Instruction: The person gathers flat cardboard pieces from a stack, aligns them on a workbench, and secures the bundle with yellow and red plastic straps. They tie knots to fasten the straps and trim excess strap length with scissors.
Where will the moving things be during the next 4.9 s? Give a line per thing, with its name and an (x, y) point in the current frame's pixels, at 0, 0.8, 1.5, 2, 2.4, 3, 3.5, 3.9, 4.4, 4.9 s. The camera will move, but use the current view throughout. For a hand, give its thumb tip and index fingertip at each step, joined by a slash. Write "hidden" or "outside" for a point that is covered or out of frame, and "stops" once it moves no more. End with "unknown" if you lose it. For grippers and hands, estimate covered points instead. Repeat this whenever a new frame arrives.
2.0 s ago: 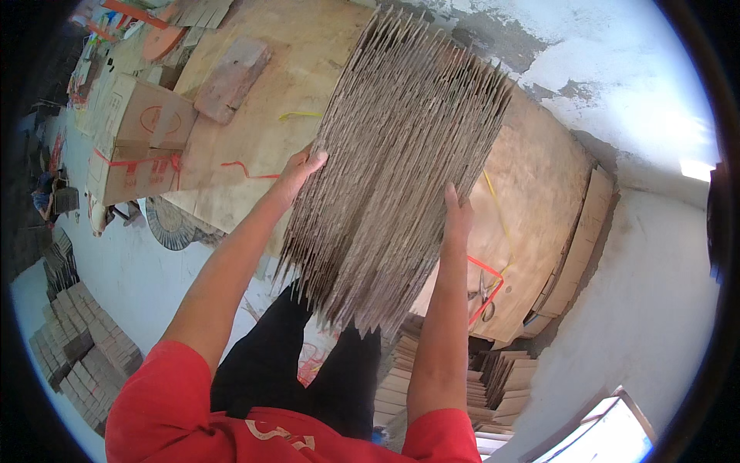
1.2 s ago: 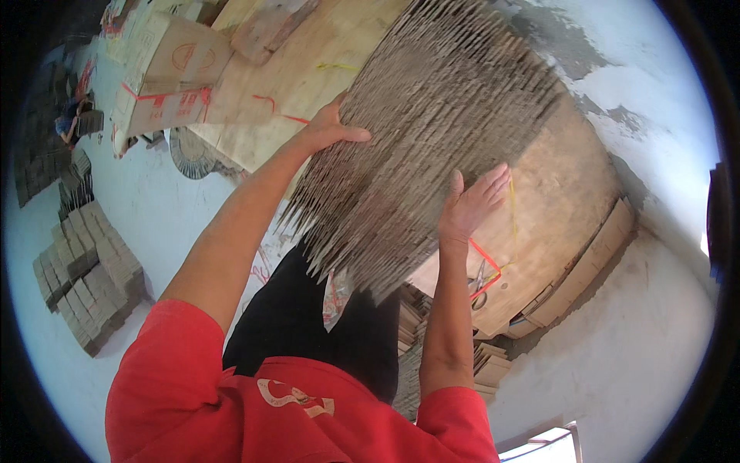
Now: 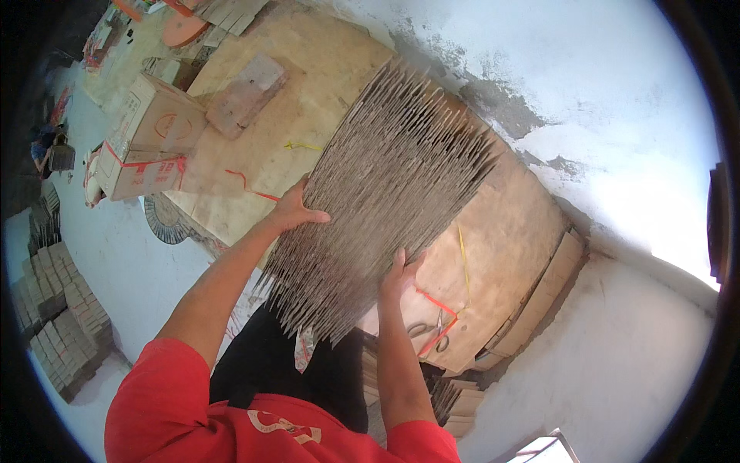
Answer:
left hand: (328, 217)/(315, 172) (326, 213)/(308, 165) (315, 200)/(297, 144) (319, 183)/(310, 136) (328, 183)/(327, 134) (327, 191)/(321, 132) (327, 194)/(323, 130) (316, 181)/(309, 122) (309, 169)/(295, 111) (320, 207)/(320, 151)
right hand: (400, 252)/(424, 251) (334, 182)/(353, 140) (344, 182)/(359, 146) (345, 181)/(362, 147) (346, 179)/(359, 143) (332, 223)/(346, 182) (332, 221)/(346, 186) stops

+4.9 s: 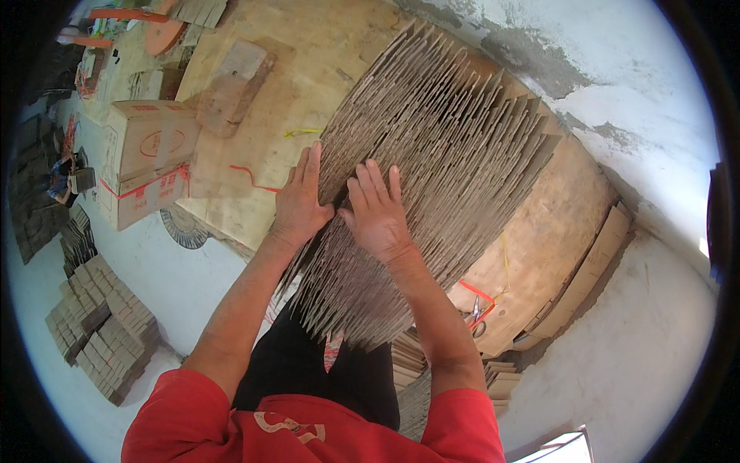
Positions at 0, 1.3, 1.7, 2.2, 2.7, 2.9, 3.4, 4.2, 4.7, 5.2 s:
left hand: (328, 203)/(314, 142) (352, 237)/(334, 163) stops
right hand: (345, 216)/(353, 181) (398, 235)/(424, 208) (411, 232)/(432, 208) (418, 229)/(450, 197) (401, 235)/(432, 198) (399, 232)/(430, 195) (420, 234)/(459, 222) (444, 246)/(490, 244) (461, 253)/(482, 239) (459, 254)/(480, 228)

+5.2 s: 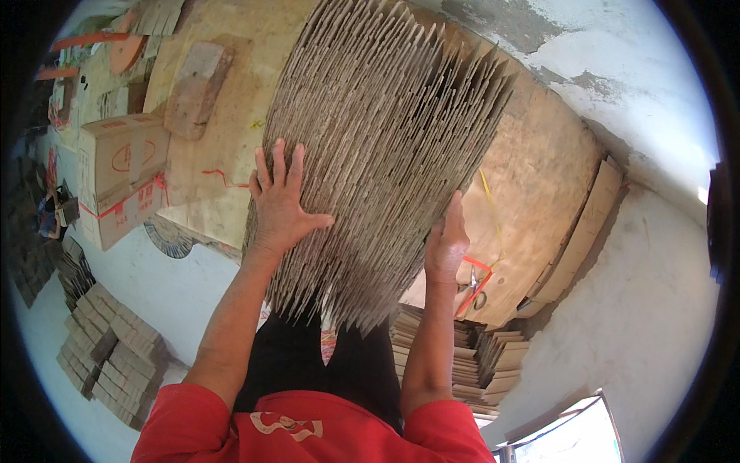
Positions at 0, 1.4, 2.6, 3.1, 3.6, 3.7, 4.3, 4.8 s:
right hand: (445, 223)/(464, 193) (452, 218)/(461, 189) (431, 206)/(447, 167) (445, 208)/(457, 169) (438, 197)/(457, 171) (439, 199)/(459, 172) (409, 190)/(449, 163) (414, 202)/(449, 164)

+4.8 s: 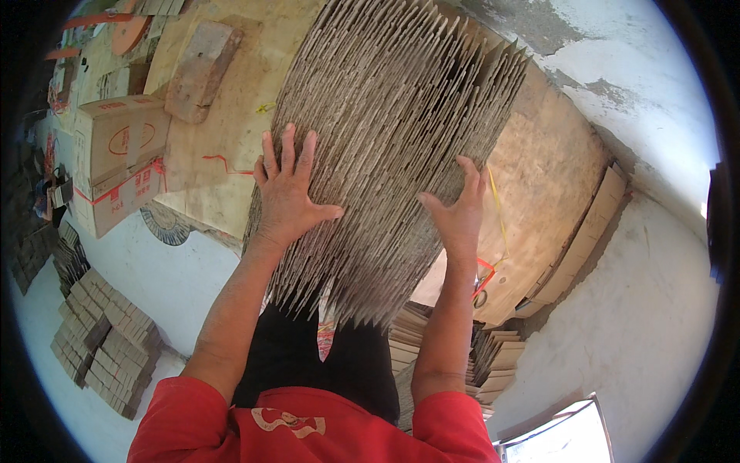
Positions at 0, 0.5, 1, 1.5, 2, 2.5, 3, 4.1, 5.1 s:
stack of flat cardboard pieces: (376, 156) (378, 159) (378, 159) (384, 161) (374, 160) (376, 165) (378, 158) (406, 131) (357, 148)
left hand: (346, 214)/(310, 133) (346, 213)/(310, 133) (340, 211)/(312, 133) (343, 213)/(312, 134) (342, 210)/(304, 132) (316, 176)/(292, 131) (289, 143)/(301, 144) (328, 104)/(333, 88) (233, 148)/(242, 120)
right hand: (425, 197)/(463, 160) (447, 204)/(471, 166) (453, 197)/(476, 159) (462, 223)/(487, 187) (422, 210)/(465, 175) (434, 209)/(445, 185) (447, 214)/(432, 197) (487, 180)/(464, 163) (412, 215)/(452, 174)

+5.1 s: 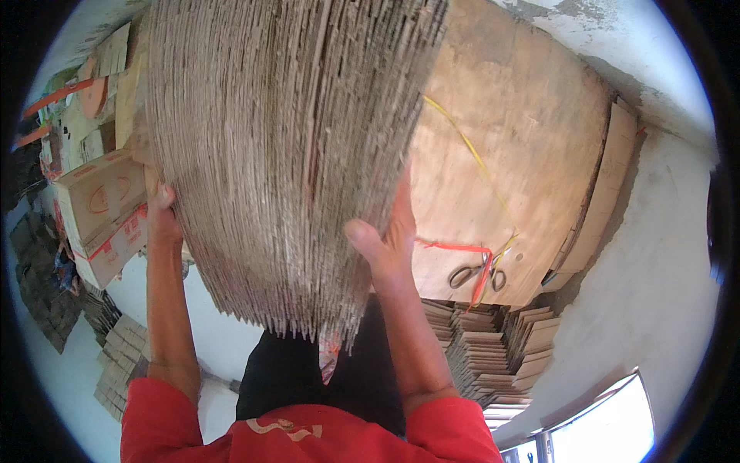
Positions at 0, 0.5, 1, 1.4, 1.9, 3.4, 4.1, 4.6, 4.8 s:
stack of flat cardboard pieces: (289, 150) (335, 179) (328, 178) (337, 159) (343, 157) (340, 162) (334, 162) stops
left hand: (176, 184)/(189, 152) (278, 159)/(271, 120) (273, 194)/(257, 139) (274, 197)/(259, 146) (276, 195)/(261, 144) (273, 198)/(261, 150) (273, 199)/(260, 151) unknown
right hand: (353, 215)/(408, 150) (425, 155)/(420, 137) (407, 191)/(431, 165) (380, 185)/(435, 132) (271, 179)/(265, 112) (460, 51)/(473, 47) (450, 55)/(446, 10) (446, 56)/(434, 18) (447, 46)/(444, 25)

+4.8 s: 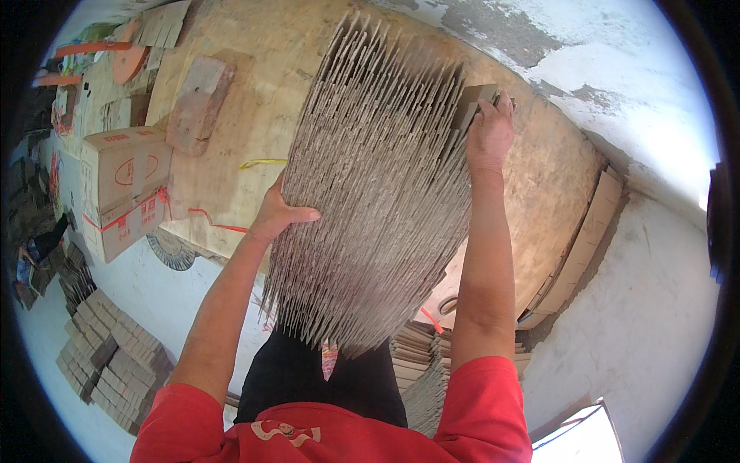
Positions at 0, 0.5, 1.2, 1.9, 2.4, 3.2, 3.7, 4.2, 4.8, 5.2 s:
stack of flat cardboard pieces: (372, 194) (369, 191) (373, 194) (374, 192) (369, 190) (369, 195) (371, 197) (346, 183) (337, 165) (334, 164)
left hand: (316, 216)/(303, 168) (316, 216)/(302, 168) (315, 216)/(300, 168) (314, 217)/(301, 167) (315, 218)/(300, 162) (319, 217)/(297, 164) (318, 212)/(302, 160) (290, 182)/(279, 157) (280, 157)/(267, 138) (281, 157)/(261, 138)
right hand: (477, 115)/(479, 97) (463, 105)/(470, 99) (453, 104)/(440, 81) (441, 91)/(429, 66) (428, 78)/(404, 53) (415, 66)/(377, 35) (394, 74)/(376, 42) (433, 366)/(432, 361) (436, 434)/(423, 422) (433, 438)/(428, 436)

